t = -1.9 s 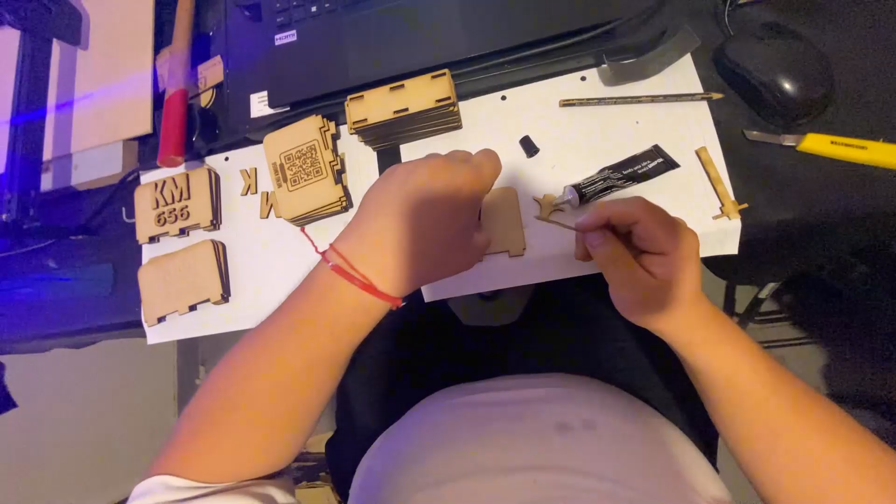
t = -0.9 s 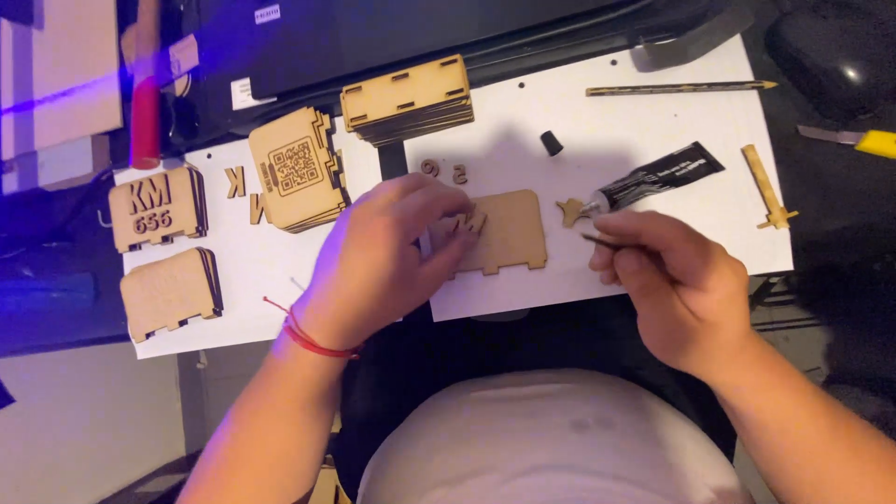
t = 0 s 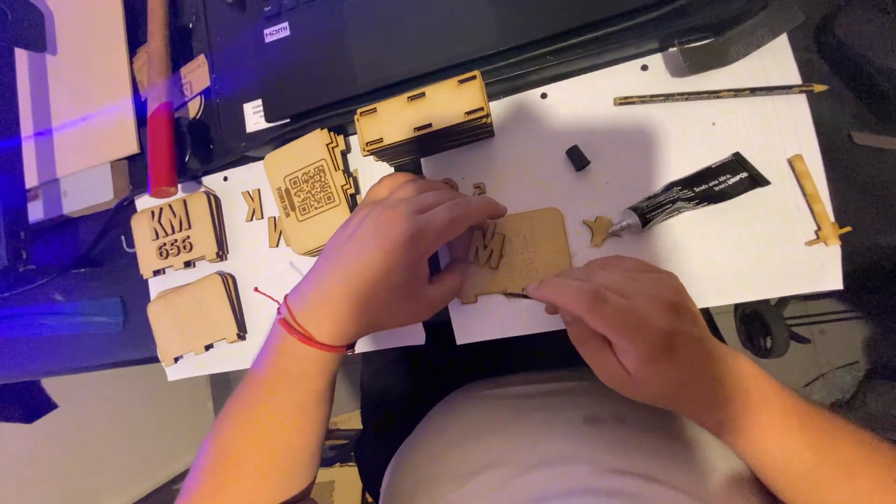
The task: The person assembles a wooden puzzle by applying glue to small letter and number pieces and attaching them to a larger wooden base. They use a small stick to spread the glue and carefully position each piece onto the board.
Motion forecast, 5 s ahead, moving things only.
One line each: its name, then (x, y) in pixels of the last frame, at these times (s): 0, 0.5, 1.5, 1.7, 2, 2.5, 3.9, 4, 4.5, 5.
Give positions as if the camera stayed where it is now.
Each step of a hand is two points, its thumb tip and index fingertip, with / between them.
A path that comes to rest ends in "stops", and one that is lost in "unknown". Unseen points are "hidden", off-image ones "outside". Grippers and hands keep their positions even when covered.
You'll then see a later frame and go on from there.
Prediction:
thin wooden glue stick: (524, 295) (524, 295) (537, 306) (535, 305) (537, 303) (563, 315) (555, 321) (554, 319) (552, 310) (556, 312)
wooden letter M: (487, 248) (491, 249) (526, 237) (526, 237) (527, 236) (510, 235) stops
left hand: (453, 263)/(498, 213) (467, 282)/(496, 218) (508, 263)/(522, 213) (506, 262)/(522, 216) (503, 263)/(518, 219) (491, 256)/(488, 235) (488, 247)/(499, 230) (483, 240)/(498, 233) (473, 240)/(495, 247) (478, 240)/(497, 250)
right hand: (570, 301)/(538, 292) (571, 305)/(541, 288) (574, 313)/(554, 304) (575, 313)/(551, 303) (579, 307)/(552, 303) (593, 307)/(554, 295) (559, 281)/(535, 262) (565, 279)/(538, 262) (553, 275)/(534, 260) (566, 271)/(533, 258)

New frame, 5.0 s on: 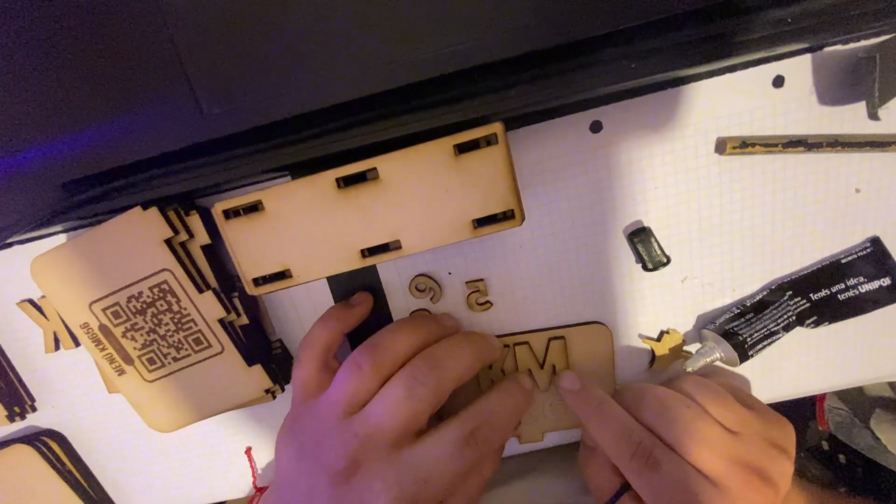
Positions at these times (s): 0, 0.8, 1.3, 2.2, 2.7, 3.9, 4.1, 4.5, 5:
thin wooden glue stick: (619, 493) (625, 490) (623, 493) (621, 487) (617, 487) outside outside outside outside
left hand: (490, 385)/(522, 397) (486, 387)/(522, 377) (497, 377)/(522, 378) (496, 368)/(526, 373) (530, 397)/(535, 359) (413, 457)/(457, 428) (406, 477)/(438, 453) (373, 484)/(403, 489) (484, 463)/(477, 451)
right hand: (619, 399)/(565, 373) (624, 389)/(578, 377) (625, 394)/(574, 378) (604, 389)/(573, 374) (613, 394)/(562, 363) (614, 418)/(598, 411) (622, 457)/(600, 433) (621, 470)/(609, 458) (573, 447)/(592, 416)

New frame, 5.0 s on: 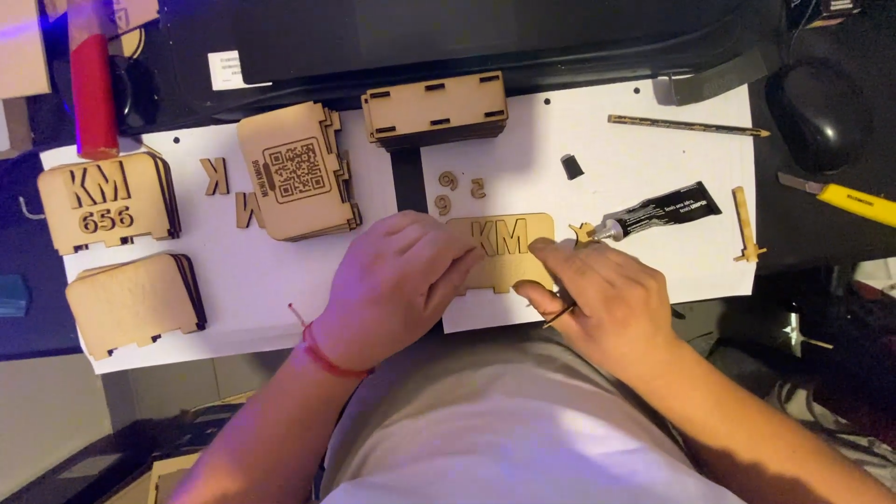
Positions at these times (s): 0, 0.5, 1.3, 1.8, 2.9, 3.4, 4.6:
thin wooden glue stick: (560, 315) (559, 312) (556, 309) (575, 310) (560, 310) (603, 307) (568, 305)
left hand: (476, 254)/(473, 248) (484, 281)/(478, 234) (502, 305)/(504, 236) (503, 327)/(507, 245) (495, 323)/(498, 247) (477, 306)/(489, 239) (480, 268)/(483, 237)
right hand: (525, 281)/(535, 253) (522, 281)/(533, 246) (524, 274)/(529, 246) (566, 258)/(528, 246) (585, 260)/(522, 248) (593, 255)/(556, 240) (566, 265)/(526, 248)

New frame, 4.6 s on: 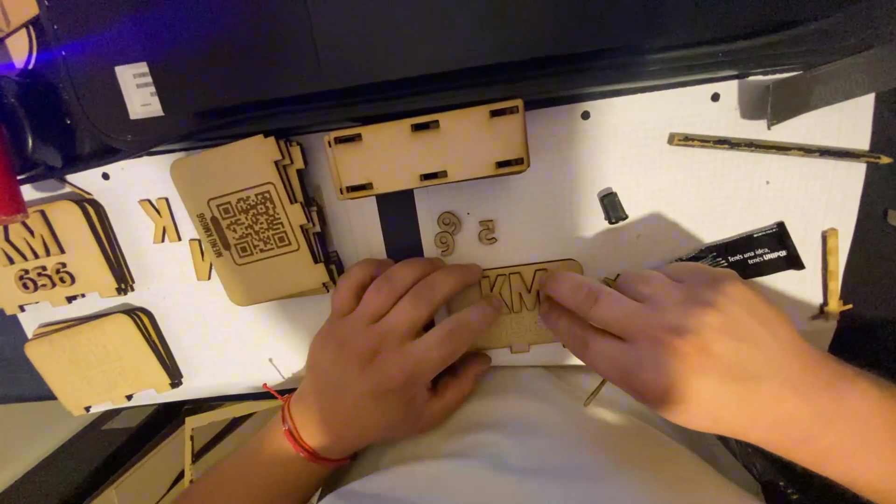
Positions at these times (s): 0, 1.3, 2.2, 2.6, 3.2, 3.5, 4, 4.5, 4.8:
thin wooden glue stick: (595, 392) (587, 367) (588, 364) (612, 397) (602, 376) (597, 378) (608, 381) (604, 376) (601, 374)
left hand: (488, 345)/(492, 311) (480, 353)/(493, 311) (480, 355)/(493, 313) (465, 343)/(467, 319) (482, 318)/(489, 286) (481, 316)/(483, 290) (493, 328)/(494, 294) (504, 317)/(512, 281) (501, 311)/(511, 284)
right hand: (596, 334)/(546, 308) (572, 303)/(533, 305) (586, 318)/(538, 313) (604, 339)/(552, 323) (602, 334)/(550, 310) (601, 331)/(550, 307) (610, 333)/(555, 315) (604, 323)/(545, 305) (597, 327)/(553, 310)

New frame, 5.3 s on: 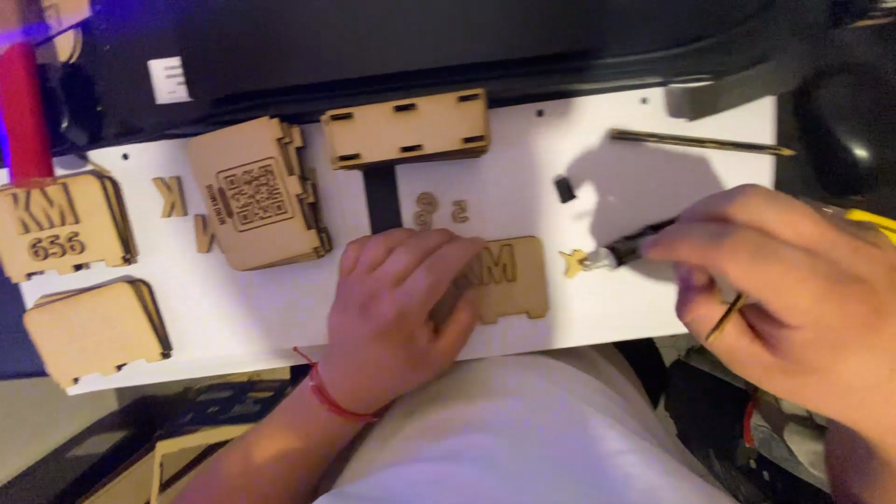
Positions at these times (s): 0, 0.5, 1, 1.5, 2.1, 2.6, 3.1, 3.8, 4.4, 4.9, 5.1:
thin wooden glue stick: (725, 318) (722, 342) (671, 276) (665, 266) (684, 334) (645, 349) (628, 346) (637, 301) (610, 306) (592, 294) (591, 295)
black glue tube: (641, 245) (641, 245) (655, 252) (644, 243) (667, 237) (667, 237) (667, 237) (667, 237) (681, 234) (679, 239) (678, 241)
left hand: (466, 294)/(477, 248) (428, 316)/(433, 325) (441, 351)/(422, 357) (410, 305)/(417, 305) (397, 242)/(413, 236) (399, 229)/(409, 229) (425, 238)/(418, 239) (498, 272)/(521, 257) (656, 248)/(650, 225) (657, 255)/(651, 233) (660, 259)/(652, 239)
right hand: (692, 262)/(647, 246) (761, 352)/(726, 341) (651, 282)/(645, 228) (656, 259)/(644, 221) (706, 344)/(682, 338) (671, 350)/(644, 349) (663, 357)/(627, 342) (652, 339)/(644, 313) (597, 348)/(621, 317) (594, 331)/(599, 304) (596, 332)/(598, 308)

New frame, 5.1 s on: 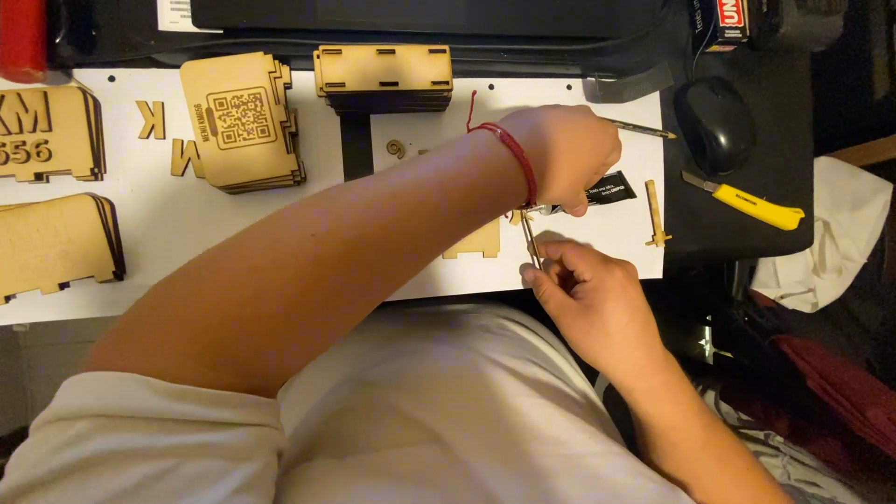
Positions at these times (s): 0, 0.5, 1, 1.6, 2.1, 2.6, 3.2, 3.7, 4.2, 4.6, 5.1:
thin wooden glue stick: (531, 241) (529, 240) (526, 239) (529, 240) (528, 241) (533, 244) (558, 242) (616, 201) (608, 218) (579, 243) (592, 274)
left hand: (583, 210)/(577, 194) (580, 212)/(572, 196) (583, 208)/(575, 192) (584, 208)/(578, 189) (583, 208)/(575, 190) (582, 209)/(573, 188) (654, 157)/(618, 147) (372, 190)/(376, 192) (373, 198)/(378, 176) (368, 181)/(383, 193) (456, 230)/(472, 199)
right hand: (534, 273)/(536, 252) (537, 271)/(536, 259) (535, 272)/(534, 263) (528, 264)/(533, 254) (530, 264)/(536, 252) (534, 262)/(539, 254) (562, 262)/(561, 240) (624, 236)/(622, 217) (605, 261)/(593, 228) (584, 285)/(579, 249) (606, 295)/(593, 289)

